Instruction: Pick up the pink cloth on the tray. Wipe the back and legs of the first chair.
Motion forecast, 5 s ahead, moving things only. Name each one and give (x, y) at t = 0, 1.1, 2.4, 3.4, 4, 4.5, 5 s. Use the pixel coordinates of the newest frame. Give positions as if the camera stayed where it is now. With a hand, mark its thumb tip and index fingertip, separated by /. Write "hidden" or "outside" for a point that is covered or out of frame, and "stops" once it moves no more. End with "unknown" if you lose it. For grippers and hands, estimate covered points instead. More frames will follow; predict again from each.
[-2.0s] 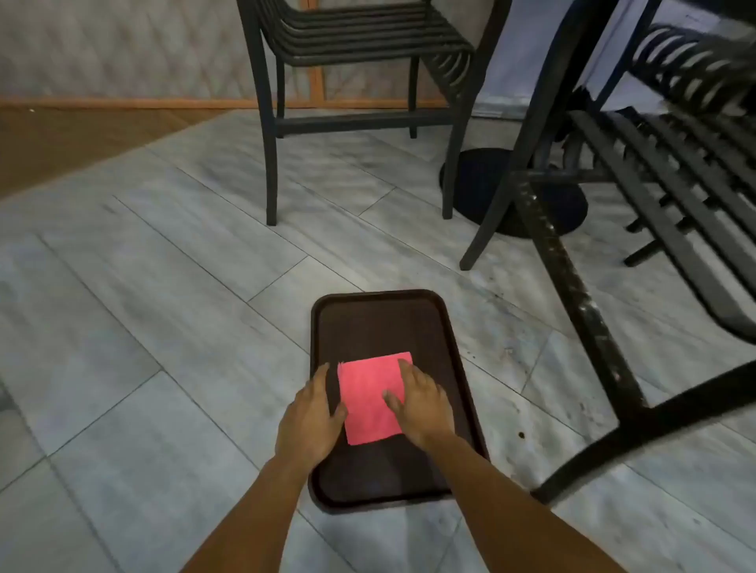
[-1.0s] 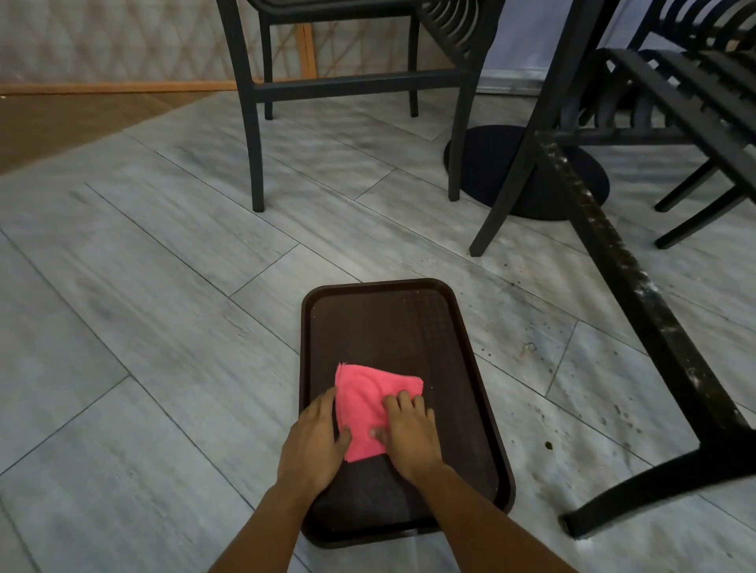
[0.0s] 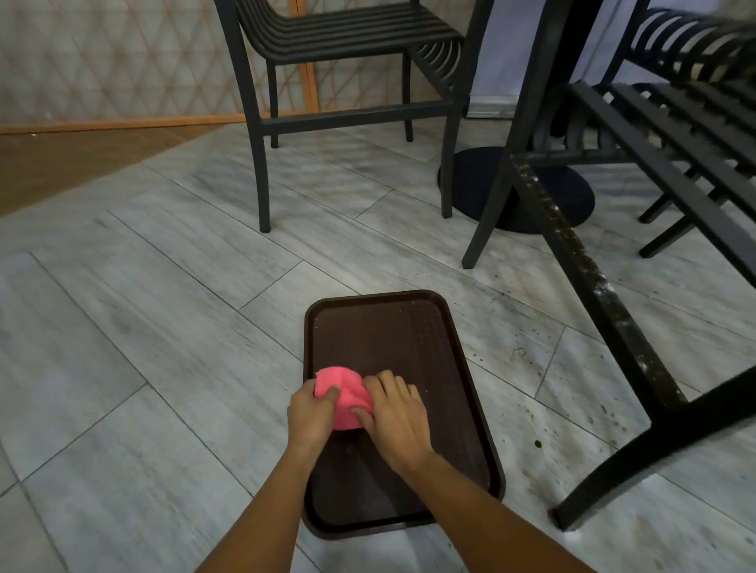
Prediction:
pink cloth: (345, 397) (513, 331) hidden hidden hidden hidden hidden
left hand: (334, 383)/(326, 379) (499, 273)/(498, 273) unknown
right hand: (352, 407)/(364, 388) (499, 341)/(507, 276) unknown

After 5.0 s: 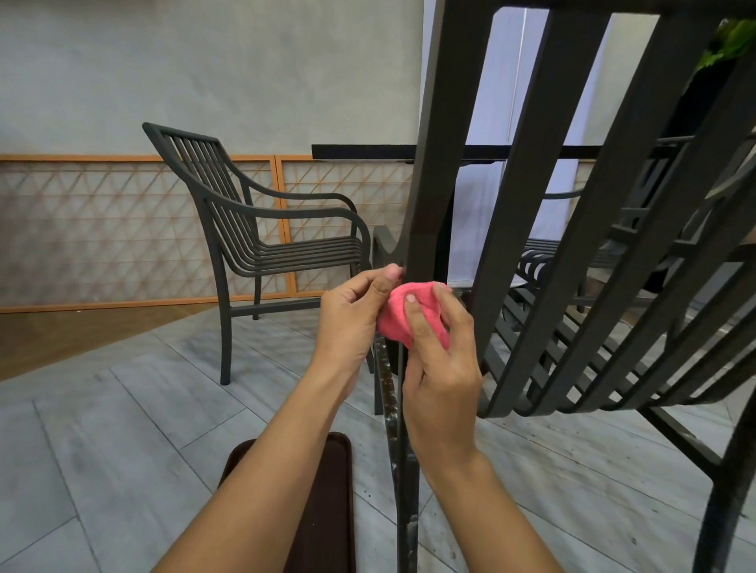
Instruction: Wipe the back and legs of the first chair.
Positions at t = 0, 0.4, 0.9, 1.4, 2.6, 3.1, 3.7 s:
pink cloth: (410, 313) (409, 341) (410, 366) (409, 383) (410, 410) (407, 430) (419, 454)
left hand: (400, 270)/(412, 275) (407, 275)/(412, 276) (416, 284)/(409, 274) (419, 291)/(409, 279) (413, 348)/(406, 334) (415, 348)/(405, 335) (407, 386)/(401, 370)
right hand: (418, 324)/(418, 291) (414, 352)/(414, 323) (413, 376)/(413, 347) (411, 400)/(407, 368) (415, 420)/(412, 390) (408, 444)/(408, 413) (425, 468)/(417, 431)

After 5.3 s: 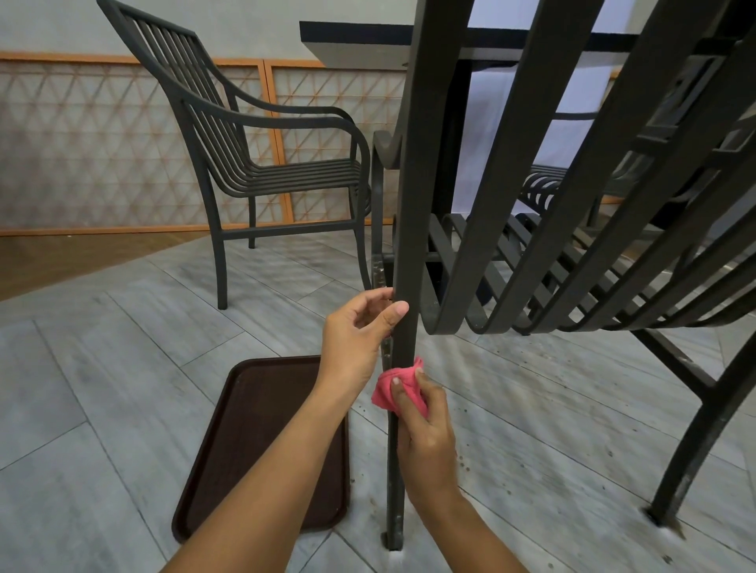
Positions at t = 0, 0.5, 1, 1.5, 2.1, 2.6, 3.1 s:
pink cloth: (398, 389) (403, 400) (400, 399) (397, 414) (397, 429) stops
left hand: (402, 304)/(397, 288) (406, 358)/(396, 336) (403, 359)/(395, 339) (406, 359)/(395, 338) (405, 358)/(395, 338) (397, 395)/(390, 372) (400, 397)/(393, 375)
right hand: (382, 407)/(392, 377) (403, 404)/(411, 375) (399, 403)/(406, 379) (395, 433)/(397, 400) (381, 445)/(387, 418) (403, 448)/(397, 412) (377, 448)/(390, 424)

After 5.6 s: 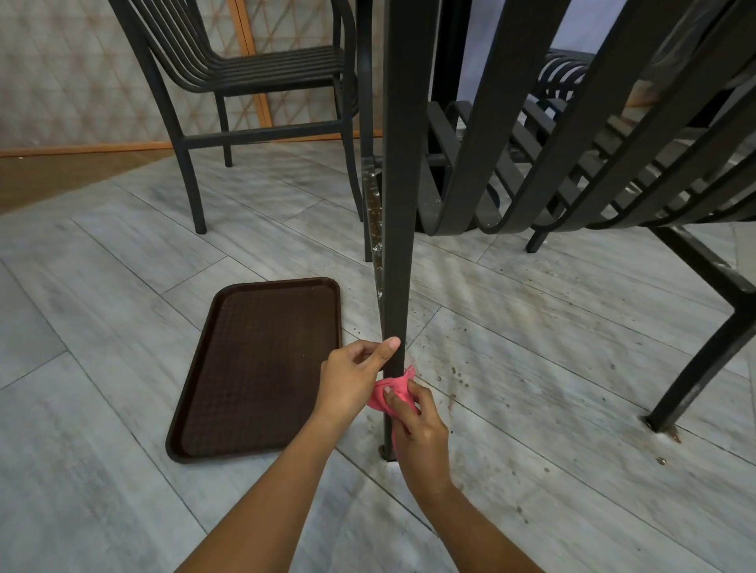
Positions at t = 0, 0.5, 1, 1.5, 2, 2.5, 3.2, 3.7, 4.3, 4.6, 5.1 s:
pink cloth: (392, 392) (392, 395) (395, 405) (393, 409) (392, 422) (395, 423) (397, 418) (391, 437) (390, 454) (397, 463) (409, 455)
left hand: (397, 339)/(392, 351) (399, 338)/(393, 351) (398, 370)/(388, 364) (395, 369)/(388, 362) (395, 370)/(388, 365) (395, 368)/(387, 363) (387, 380)/(379, 370) (397, 394)/(395, 380) (395, 393)/(393, 383) (393, 395)/(388, 379) (391, 396)/(383, 377)
right hand: (394, 409)/(390, 385) (390, 411)/(384, 381) (395, 406)/(408, 370) (399, 407)/(403, 377) (392, 415)/(398, 385) (406, 422)/(398, 394) (402, 410)/(406, 387) (395, 416)/(387, 406) (403, 439)/(391, 450) (408, 438)/(404, 430) (427, 425)/(427, 407)

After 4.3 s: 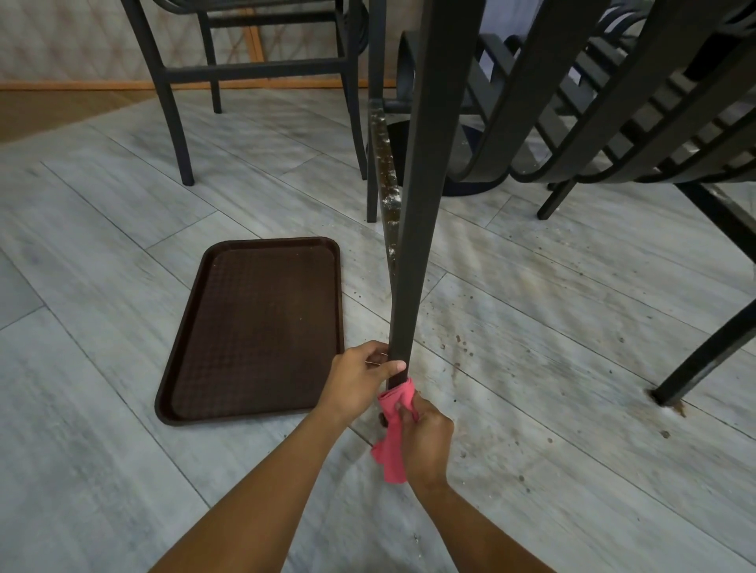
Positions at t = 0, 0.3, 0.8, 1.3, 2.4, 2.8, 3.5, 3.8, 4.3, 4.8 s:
pink cloth: (393, 423) (400, 432) (414, 424) (386, 433) (388, 442) (381, 442) (360, 404) (384, 401) (385, 413) (387, 424)
left hand: (401, 361)/(399, 349) (399, 362)/(394, 345) (398, 363)/(388, 343) (400, 361)/(397, 347) (384, 422)/(392, 412) (394, 420)/(391, 397) (346, 388)/(353, 380) (387, 395)/(380, 370) (386, 406)/(387, 398) (386, 412)/(383, 404)
right hand: (407, 408)/(396, 418) (413, 406)/(409, 398) (434, 394)/(434, 376) (404, 396)/(402, 397) (406, 414)/(417, 413) (406, 393)/(395, 388) (390, 324)/(406, 289) (399, 324)/(401, 299) stops

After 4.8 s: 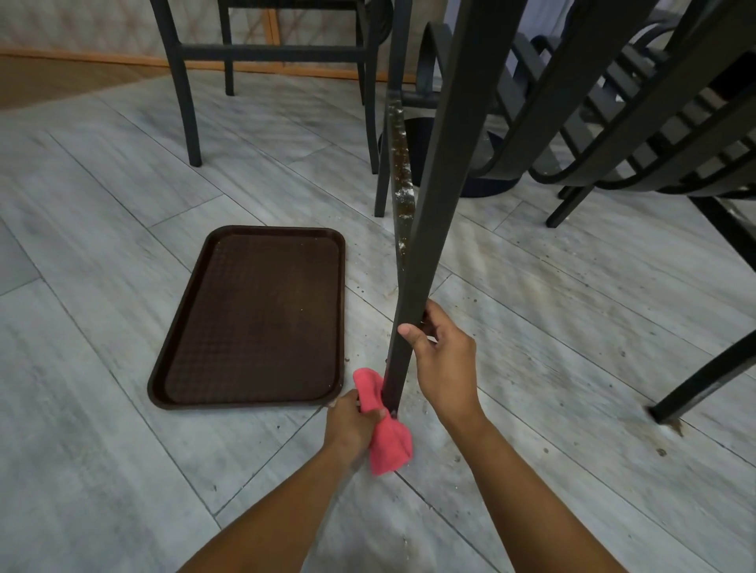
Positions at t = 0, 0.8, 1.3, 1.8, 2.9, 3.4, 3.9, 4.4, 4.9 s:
pink cloth: (383, 423) (402, 413) (401, 420) (370, 409) (384, 417) (358, 412) (327, 394) (357, 391) (313, 336)
left hand: (383, 411)/(381, 402) (387, 412)/(390, 411) (380, 414)/(385, 423) (359, 388)/(365, 382) (374, 398)/(392, 389) (349, 392)/(355, 377) (320, 366)/(339, 367) (355, 358)/(375, 364) (298, 294)/(303, 289)
right hand: (402, 323)/(406, 297) (404, 321)/(407, 297) (403, 321)/(407, 297) (403, 323)/(406, 299) (405, 321)/(407, 297) (391, 374)/(396, 363) (311, 398)/(338, 348) (364, 374)/(375, 336) (320, 327)/(330, 277)

